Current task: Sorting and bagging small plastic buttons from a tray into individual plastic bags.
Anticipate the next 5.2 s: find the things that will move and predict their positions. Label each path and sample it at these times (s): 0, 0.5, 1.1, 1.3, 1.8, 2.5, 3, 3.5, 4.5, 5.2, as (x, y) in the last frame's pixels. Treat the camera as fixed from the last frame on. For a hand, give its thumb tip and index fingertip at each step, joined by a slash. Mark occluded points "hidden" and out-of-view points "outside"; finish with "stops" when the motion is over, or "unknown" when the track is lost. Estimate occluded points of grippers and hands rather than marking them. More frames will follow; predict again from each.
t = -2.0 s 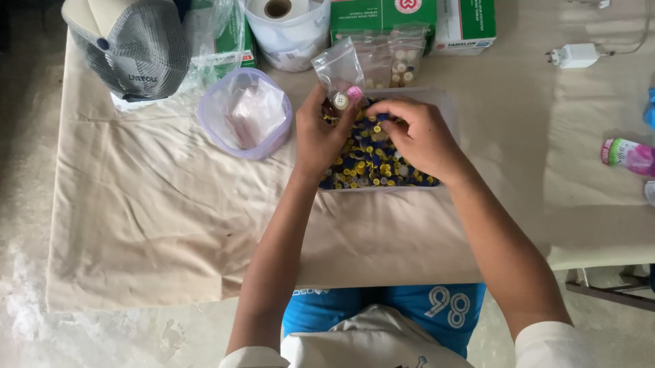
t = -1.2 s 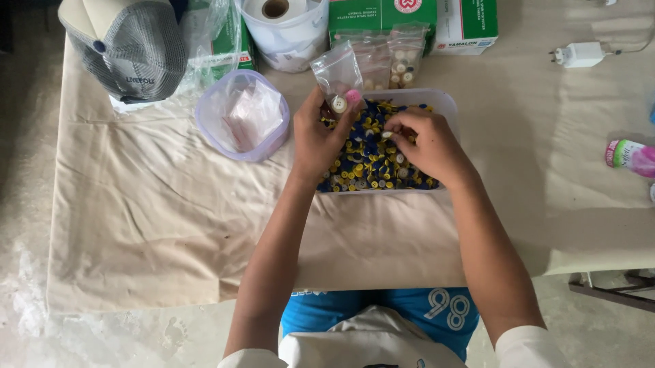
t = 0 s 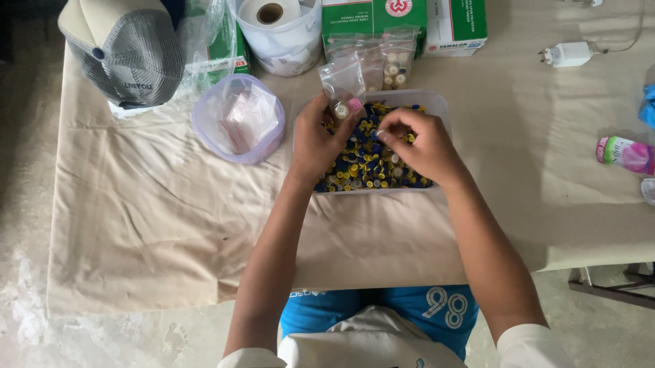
small clear zip bag of buttons: (344, 87) (351, 91) (371, 111) (372, 113) (376, 119) (375, 104) (371, 108) (377, 107) (375, 109) (369, 110)
small white button: (380, 133) (384, 132) (399, 96) (382, 106) hidden hidden hidden hidden hidden hidden
left hand: (364, 111)/(347, 105) (367, 115)/(354, 112) (373, 120)/(352, 127) (379, 124)/(359, 128) (379, 130)/(356, 134) (379, 127)/(354, 129) (380, 136)/(352, 141) (382, 138)/(360, 138) (379, 130)/(364, 133) (376, 128)/(357, 145)
right hand: (382, 133)/(379, 128) (385, 127)/(381, 126) (408, 90)/(401, 87) (392, 95)/(383, 90) (392, 96)/(384, 93) (374, 125)/(381, 124) (374, 136)/(379, 134) (381, 124)/(391, 135) (383, 124)/(381, 115) (378, 133)/(383, 131)

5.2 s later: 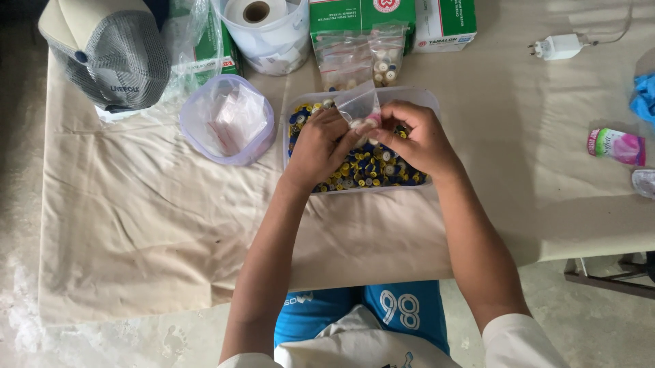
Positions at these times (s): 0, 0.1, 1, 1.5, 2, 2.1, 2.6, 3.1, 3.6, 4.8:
small clear zip bag of buttons: (359, 108) (360, 108) (357, 114) (309, 88) (313, 91) (313, 92) (313, 91) (313, 90) (312, 90) (329, 100)
left hand: (367, 126)/(348, 144) (366, 128)/(347, 144) (362, 122)/(359, 119) (306, 91)/(305, 87) (314, 93)/(311, 94) (317, 94)/(312, 94) (317, 94)/(312, 95) (319, 93)/(312, 96) (316, 93)/(311, 95) (339, 105)/(334, 96)
right hand: (368, 131)/(374, 129) (367, 131)/(376, 131) (372, 113)/(373, 106) (365, 151)/(362, 129) (383, 114)/(365, 94) (392, 107)/(372, 90) (363, 133)/(364, 114) (383, 144)/(387, 138) (372, 122)/(365, 112) (362, 133)/(362, 132)

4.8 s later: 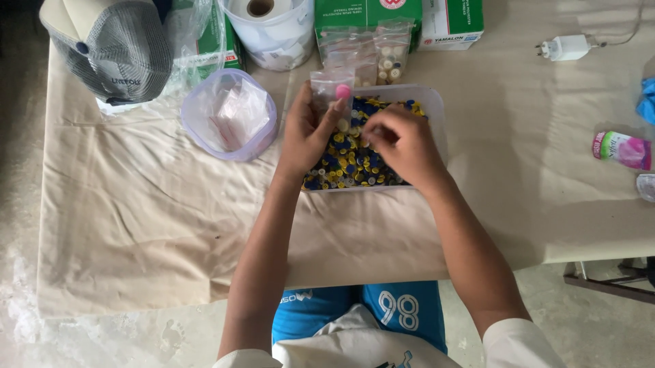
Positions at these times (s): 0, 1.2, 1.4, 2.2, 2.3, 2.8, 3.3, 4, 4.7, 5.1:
small clear zip bag of buttons: (333, 96) (366, 119) (367, 119) (358, 102) (363, 100) (364, 95) (359, 92) (360, 98) (366, 107) (368, 114)
small white button: (366, 137) (383, 112) hidden hidden hidden hidden hidden hidden hidden hidden
left hand: (343, 102)/(337, 93) (368, 123)/(370, 105) (368, 120)/(372, 102) (345, 113)/(349, 98) (355, 115)/(354, 104) (362, 127)/(359, 103) (363, 125)/(348, 115) (368, 127)/(358, 121) (366, 129)/(363, 127) (370, 130)/(364, 131)
right hand: (365, 131)/(365, 130) (386, 109)/(384, 105) (382, 112)/(380, 109) (368, 127)/(374, 120) (369, 124)/(378, 123) (369, 122)/(370, 118) (370, 125)/(370, 106) (375, 122)/(373, 119) (372, 117)/(373, 128) (377, 120)/(382, 127)

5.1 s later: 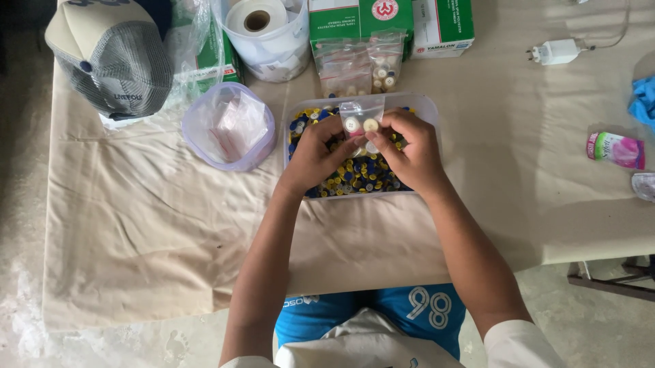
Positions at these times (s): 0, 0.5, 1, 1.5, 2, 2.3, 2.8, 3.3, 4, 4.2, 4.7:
small clear zip bag of buttons: (362, 123) (366, 125) (362, 123) (363, 121) (310, 93) (308, 93) (316, 95) (307, 94) (301, 93) (309, 92) (332, 108)
left hand: (364, 138)/(358, 140) (360, 133)/(357, 141) (355, 125)/(354, 131) (358, 133)/(358, 128) (304, 100)/(314, 105) (296, 100)/(304, 108) (304, 101)/(312, 107) (295, 98)/(306, 105) (291, 96)/(298, 103) (300, 99)/(306, 104) (329, 105)/(334, 112)
right hand: (371, 129)/(376, 135) (374, 125)/(380, 132) (367, 128)/(370, 129) (372, 126)/(376, 131) (385, 122)/(381, 111) (367, 149)/(355, 125) (392, 142)/(389, 137) (356, 125)/(348, 123) (358, 122)/(343, 113) (364, 155)/(362, 145) (403, 120)/(396, 117)

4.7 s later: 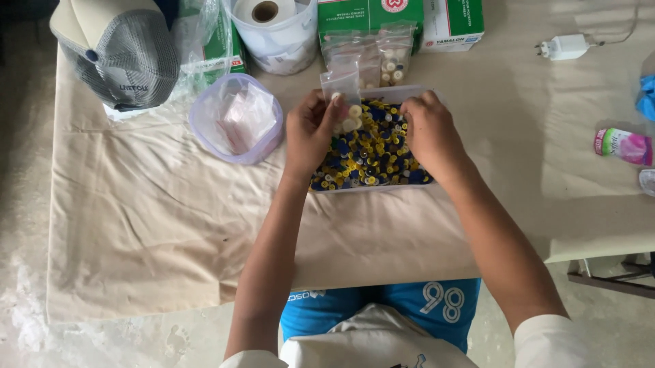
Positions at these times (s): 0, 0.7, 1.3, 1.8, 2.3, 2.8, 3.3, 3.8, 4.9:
small clear zip bag of buttons: (343, 99) (332, 91) (332, 92) (331, 93) (320, 87) (320, 86) (335, 93) (370, 122) (375, 132)
left hand: (341, 96)/(345, 104) (326, 91)/(334, 102) (326, 91)/(332, 101) (324, 92)/(331, 103) (311, 91)/(320, 102) (313, 87)/(321, 100) (328, 93)/(333, 104) (371, 124)/(371, 119) (368, 132)/(374, 126)
right hand: (412, 113)/(405, 111) (408, 127)/(400, 128) (375, 119)/(367, 124) (395, 142)/(390, 141) (362, 100)/(351, 103) (375, 114)/(365, 113) (367, 129)/(365, 130) (411, 94)/(409, 91) (392, 108)/(390, 109)

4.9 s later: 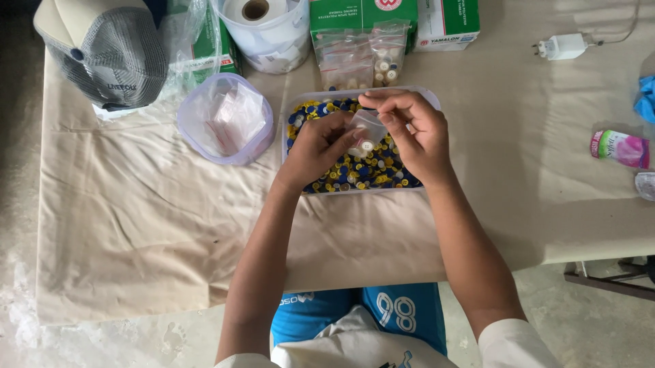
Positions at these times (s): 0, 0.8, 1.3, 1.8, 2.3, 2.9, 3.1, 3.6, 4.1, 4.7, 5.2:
small clear zip bag of buttons: (365, 134) (319, 96) (341, 105) (358, 123) (361, 129) (355, 103) (345, 98) (325, 86) stops
small cream button: hidden (365, 147) (376, 125) (390, 98) (374, 110) hidden hidden hidden hidden hidden hidden
left hand: (357, 134)/(364, 127) (307, 95)/(316, 103) (332, 106)/(340, 102) (356, 131)/(357, 117) (360, 135)/(364, 119) (363, 137)/(356, 106) (361, 133)/(350, 106) (344, 115)/(334, 98) stops
right hand: (380, 111)/(378, 112) (366, 145)/(362, 137) (383, 104)/(374, 98) (394, 99)/(400, 96) (381, 106)/(378, 104) (368, 120)/(371, 100) (367, 119)/(370, 98) (380, 126)/(382, 112) (413, 108)/(393, 94) (373, 138)/(365, 123) (382, 109)/(377, 107)

